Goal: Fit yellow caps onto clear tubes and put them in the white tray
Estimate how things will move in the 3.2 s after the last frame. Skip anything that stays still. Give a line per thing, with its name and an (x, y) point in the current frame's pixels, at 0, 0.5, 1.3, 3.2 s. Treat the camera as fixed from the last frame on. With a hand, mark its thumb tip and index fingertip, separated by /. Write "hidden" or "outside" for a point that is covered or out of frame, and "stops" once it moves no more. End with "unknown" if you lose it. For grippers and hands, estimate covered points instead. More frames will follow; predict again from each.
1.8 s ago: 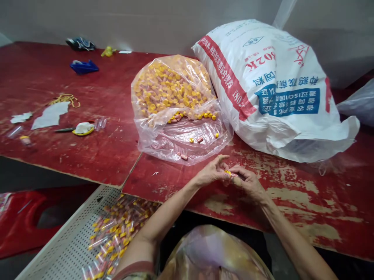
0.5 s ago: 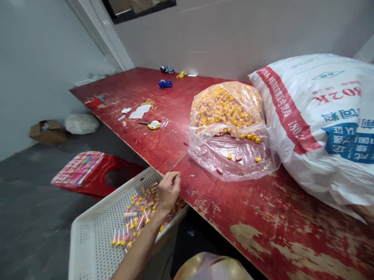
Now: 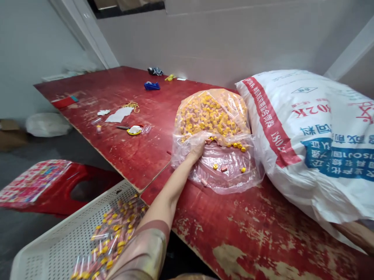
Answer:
clear tube: hidden (355, 250) (242, 260) hidden

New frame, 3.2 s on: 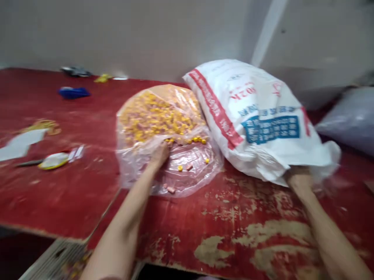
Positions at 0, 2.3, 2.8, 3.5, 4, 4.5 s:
yellow cap with pink tip: hidden hidden hidden (211, 219) (210, 219) (211, 234)
clear tube: hidden hidden hidden (231, 215) (243, 212) (218, 237)
left hand: (171, 145)/(171, 146) (141, 192)/(147, 191) (164, 155)/(166, 150) (212, 225)/(209, 217) (210, 225)/(206, 216) (205, 222)/(214, 231)

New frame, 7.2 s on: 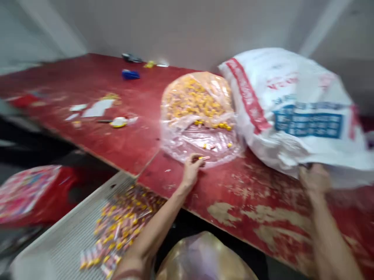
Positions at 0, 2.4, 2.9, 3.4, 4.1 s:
yellow cap with pink tip: hidden hidden (199, 123) (203, 134) (224, 188)
left hand: (206, 159)/(202, 157) (134, 201)/(132, 205) (199, 127)/(201, 126) (207, 136)/(206, 135) (220, 167)/(227, 178)

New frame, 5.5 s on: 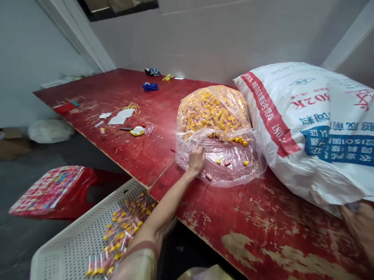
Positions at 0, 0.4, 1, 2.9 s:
clear tube: hidden (302, 223) (262, 210) hidden
left hand: (203, 151)/(205, 151) (211, 139)/(211, 138) (256, 201)/(254, 206) (201, 136)/(203, 135)

